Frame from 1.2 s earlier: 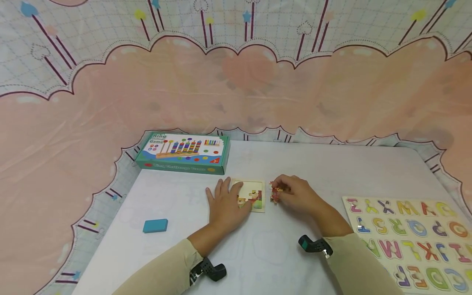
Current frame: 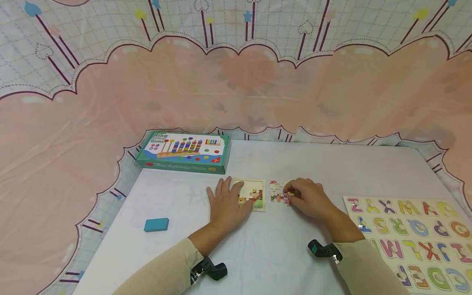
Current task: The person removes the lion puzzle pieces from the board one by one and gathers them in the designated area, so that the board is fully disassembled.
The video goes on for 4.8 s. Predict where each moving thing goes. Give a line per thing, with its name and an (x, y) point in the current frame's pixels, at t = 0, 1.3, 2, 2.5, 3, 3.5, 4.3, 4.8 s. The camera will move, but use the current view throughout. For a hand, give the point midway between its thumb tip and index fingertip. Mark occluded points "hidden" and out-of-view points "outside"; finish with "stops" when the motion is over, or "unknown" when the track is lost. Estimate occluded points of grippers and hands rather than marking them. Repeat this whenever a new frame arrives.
right hand: (281, 195) (288, 184) (273, 186) (258, 188) (251, 192) (251, 193) (252, 193) (254, 189)

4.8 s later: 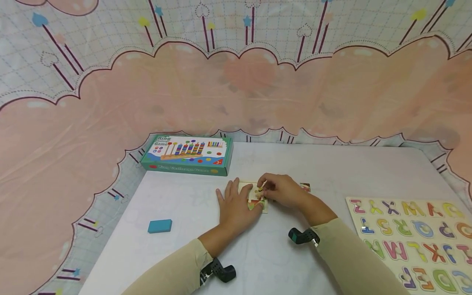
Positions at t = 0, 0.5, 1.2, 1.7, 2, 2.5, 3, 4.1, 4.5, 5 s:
cream, yellow and brown puzzle piece: (259, 193) (270, 192) (287, 190) (299, 196) (305, 199) (305, 200) (305, 200) hidden hidden (306, 202)
right hand: (256, 190) (266, 190) (284, 189) (295, 195) (299, 198) (299, 199) (299, 198) (280, 191) (257, 190) (237, 198)

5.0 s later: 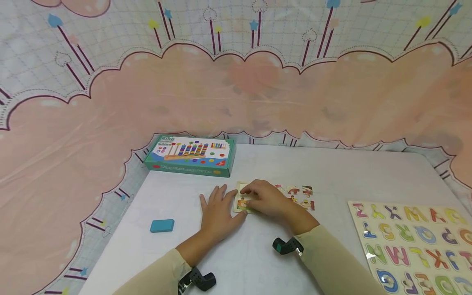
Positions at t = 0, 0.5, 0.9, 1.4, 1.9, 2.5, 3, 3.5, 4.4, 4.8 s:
orange and green lion puzzle piece: (242, 204) (243, 204) (244, 204) (243, 204) (244, 203) (244, 203) (256, 203) (271, 207) (280, 213) (280, 213)
right hand: (240, 199) (239, 202) (240, 201) (240, 201) (240, 201) (240, 199) (252, 198) (267, 203) (273, 209) (274, 208)

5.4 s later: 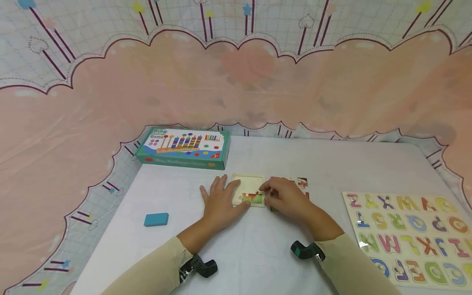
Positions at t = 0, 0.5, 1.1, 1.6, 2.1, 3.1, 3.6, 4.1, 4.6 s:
light green and orange puzzle piece: (248, 197) (248, 198) (248, 199) (248, 198) (248, 198) (248, 196) (252, 196) (263, 197) (276, 201)
right hand: (258, 194) (244, 192) (244, 196) (244, 197) (243, 197) (243, 193) (247, 191) (259, 193) (271, 199)

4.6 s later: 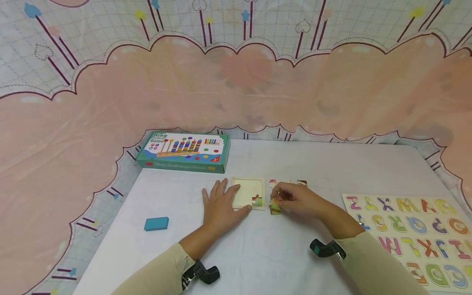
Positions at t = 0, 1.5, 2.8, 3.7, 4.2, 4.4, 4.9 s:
light green and orange puzzle piece: (276, 203) (290, 209) (289, 213) stops
left hand: (240, 195) (240, 195) (253, 196) unknown
right hand: (271, 201) (285, 204) (255, 194) (252, 203) (252, 200) (252, 199) (258, 199)

